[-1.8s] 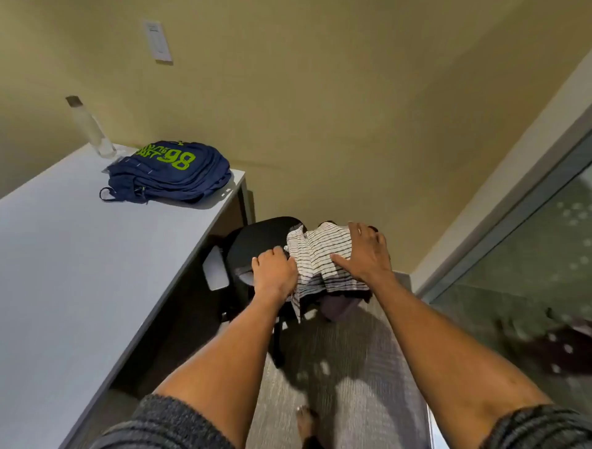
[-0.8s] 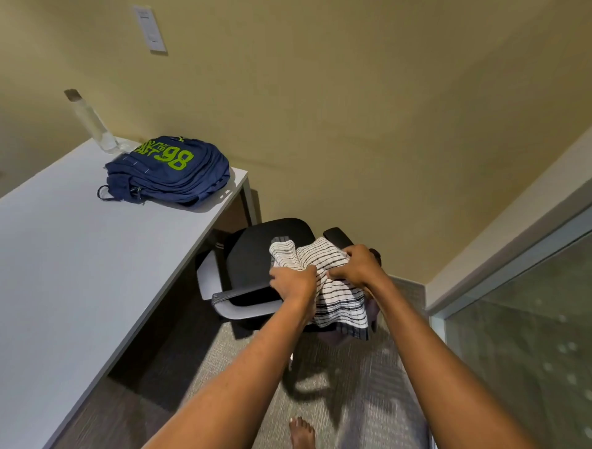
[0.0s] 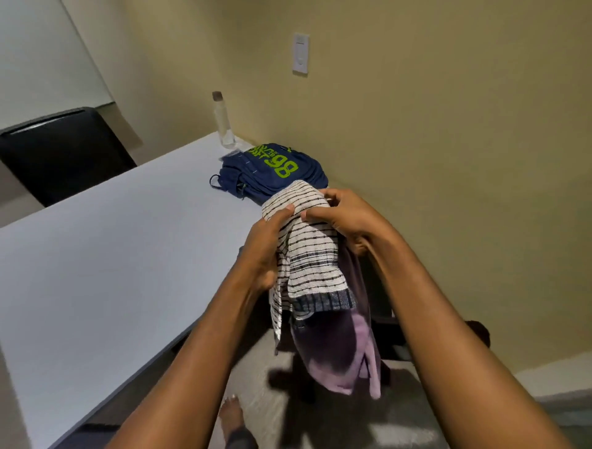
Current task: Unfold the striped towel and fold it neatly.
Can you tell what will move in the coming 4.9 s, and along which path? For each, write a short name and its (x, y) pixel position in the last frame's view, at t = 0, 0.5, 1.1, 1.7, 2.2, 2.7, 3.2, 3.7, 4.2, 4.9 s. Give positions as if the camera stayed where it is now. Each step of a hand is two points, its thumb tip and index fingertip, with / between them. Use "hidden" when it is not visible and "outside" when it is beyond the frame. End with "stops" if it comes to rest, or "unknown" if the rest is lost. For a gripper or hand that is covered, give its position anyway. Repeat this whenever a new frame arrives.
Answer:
black and white striped towel: (307, 250) (174, 196) (129, 213) (136, 247) (133, 248) (117, 275) (137, 268) (146, 267) (143, 268) (131, 257)
pink T-shirt with gray stripes: (339, 338) (200, 210) (154, 223) (163, 230) (147, 227) (150, 241) (192, 223) (229, 207) (221, 203) (221, 203)
left hand: (294, 209)/(303, 212) (153, 162)/(163, 165) (126, 195)/(121, 193) (152, 238)/(136, 244) (115, 247)/(114, 248) (90, 281)/(89, 286) (108, 270)/(106, 275) (123, 266)/(117, 272) (105, 246)/(103, 256) (105, 236)/(107, 231)
right hand: (303, 219)/(305, 205) (165, 170)/(171, 160) (136, 203)/(140, 191) (156, 253)/(162, 239) (155, 230)/(159, 221) (137, 258)/(140, 242) (195, 229)/(197, 221) (233, 208)/(235, 204) (160, 225)/(163, 219) (109, 229)/(110, 232)

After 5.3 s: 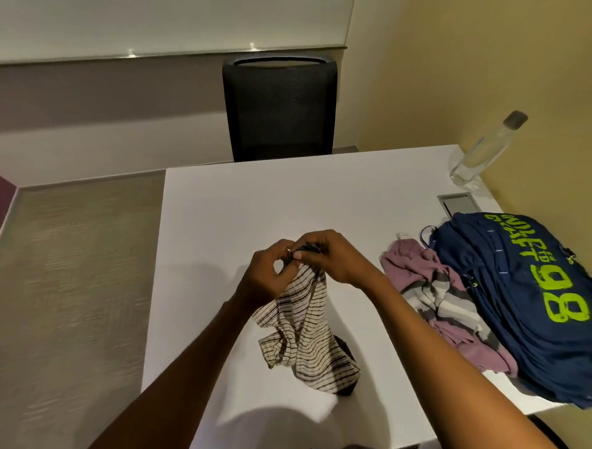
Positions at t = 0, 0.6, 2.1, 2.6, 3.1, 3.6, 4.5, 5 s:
black and white striped towel: (305, 324) (312, 264) (294, 243) (293, 284) (292, 304) (290, 300) (288, 294) (293, 295)
left hand: (296, 261)/(299, 257) (255, 234)/(255, 234) (208, 283)/(208, 281) (220, 371)/(222, 360) (240, 371)/(236, 370) (268, 278)/(255, 260) (265, 245)/(253, 228) (244, 244)/(230, 231)
right hand: (298, 250)/(295, 253) (381, 191)/(372, 190) (402, 264)/(395, 261) (392, 336)/(385, 330) (368, 349)/(376, 353) (308, 271)/(317, 250) (286, 250)/(292, 229) (312, 241)/(316, 222)

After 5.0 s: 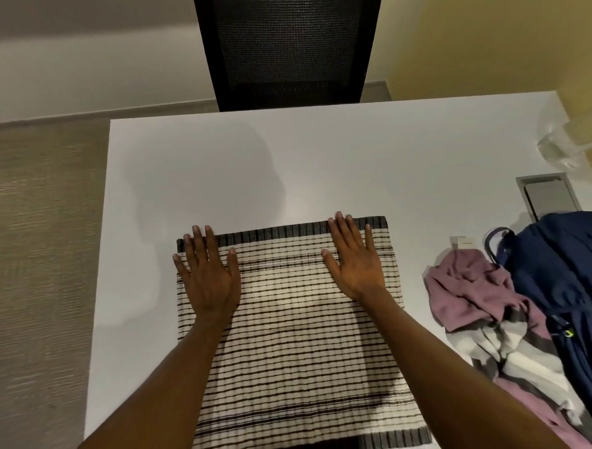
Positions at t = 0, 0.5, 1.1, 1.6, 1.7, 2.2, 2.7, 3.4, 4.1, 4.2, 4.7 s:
black and white striped towel: (296, 333) (298, 342) (301, 324) (304, 374) (305, 379) (305, 381) (304, 377) (304, 373) stops
left hand: (227, 252)/(205, 231) (198, 256)/(205, 249) (189, 240)/(192, 246) (187, 355)/(189, 344) (187, 379)/(189, 366) outside/(196, 437) outside/(201, 442) (280, 345)/(273, 315) (232, 337)/(206, 310) (253, 346)/(230, 316) (264, 375)/(242, 343)
right hand: (327, 249)/(336, 220) (364, 234)/(361, 227) (393, 219)/(395, 219) (428, 328)/(422, 321) (433, 351)/(426, 342) (434, 430)/(421, 409) (416, 438)/(413, 420) (287, 350)/(290, 317) (380, 331)/(399, 300) (357, 340)/(376, 308) (323, 376)/(338, 341)

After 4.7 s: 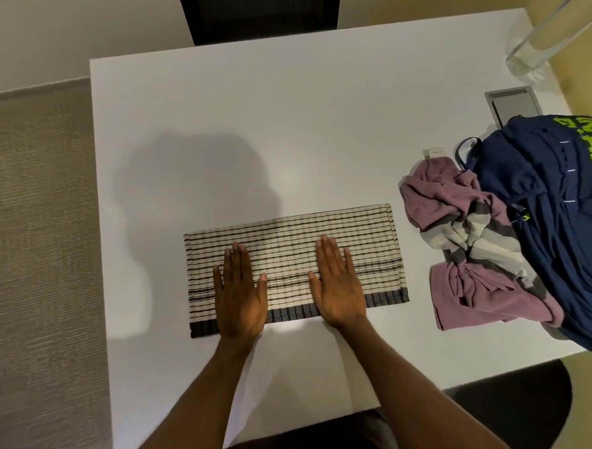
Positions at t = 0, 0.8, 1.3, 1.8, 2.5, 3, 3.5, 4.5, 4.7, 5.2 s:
black and white striped towel: (295, 269) (294, 271) (295, 271) (297, 266) (298, 251) (298, 254) (300, 257) (302, 251) stops
left hand: (260, 275)/(238, 251) (220, 258)/(210, 232) (213, 240)/(215, 232) (213, 234)/(210, 234) (200, 261)/(204, 251) (206, 303)/(209, 291) (277, 268)/(275, 245) (234, 255)/(211, 231) (238, 253)/(213, 230) (232, 259)/(223, 236)
right hand: (313, 273)/(324, 243) (357, 242)/(365, 215) (361, 221)/(352, 207) (372, 210)/(367, 208) (414, 236)/(403, 228) (409, 270)/(400, 258) (321, 262)/(321, 239) (360, 242)/(372, 214) (364, 238)/(381, 211) (345, 251)/(356, 222)

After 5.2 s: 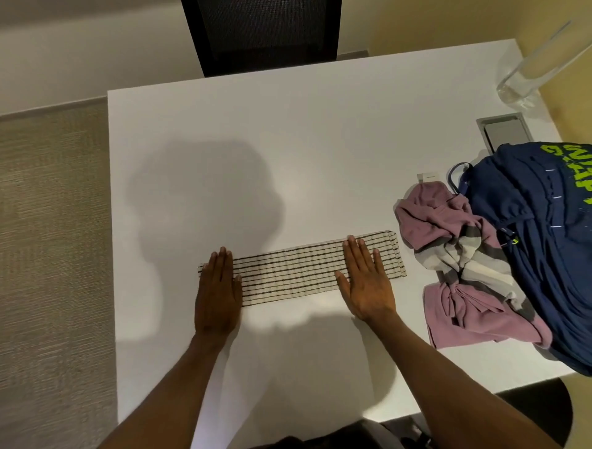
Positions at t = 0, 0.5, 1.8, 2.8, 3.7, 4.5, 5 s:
black and white striped towel: (301, 270) (298, 276) (307, 314) (312, 293) (306, 294) (315, 315) (322, 316)
left hand: (234, 278)/(226, 255) (215, 283)/(209, 277) (276, 311)/(277, 284) (298, 326)/(286, 294) (279, 326)/(282, 296) (269, 361)/(278, 350) (293, 354)/(308, 341)
right hand: (341, 271)/(352, 243) (307, 305)/(311, 278) (275, 305)/(267, 307) (353, 290)/(358, 274) (332, 292)/(333, 263) (322, 369)/(309, 341) (322, 367)/(322, 328)

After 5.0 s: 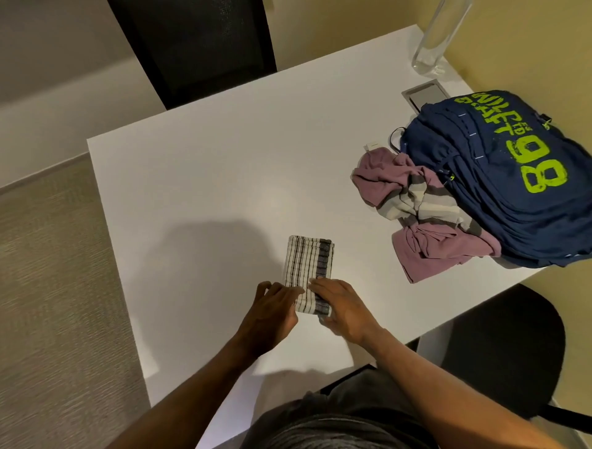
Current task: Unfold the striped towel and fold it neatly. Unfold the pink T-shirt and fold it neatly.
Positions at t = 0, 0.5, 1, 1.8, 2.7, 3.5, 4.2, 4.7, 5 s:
black and white striped towel: (308, 275) (310, 264) (307, 258) (312, 255) (231, 241) (118, 215) (123, 218) stops
left hand: (290, 310)/(300, 294) (301, 300)/(300, 271) (289, 265)/(284, 274) (315, 267)/(311, 242) (236, 260)/(228, 234) (132, 212)/(129, 205) (190, 272)/(168, 245) (268, 293)/(241, 268) (329, 284)/(305, 256)
right hand: (319, 320)/(311, 286) (321, 282)/(319, 280) (321, 260)/(326, 258) (318, 268)/(318, 241) (299, 305)/(308, 266) (296, 298)/(313, 273) (302, 309)/(304, 265) (349, 310)/(333, 283) (394, 282)/(389, 256)

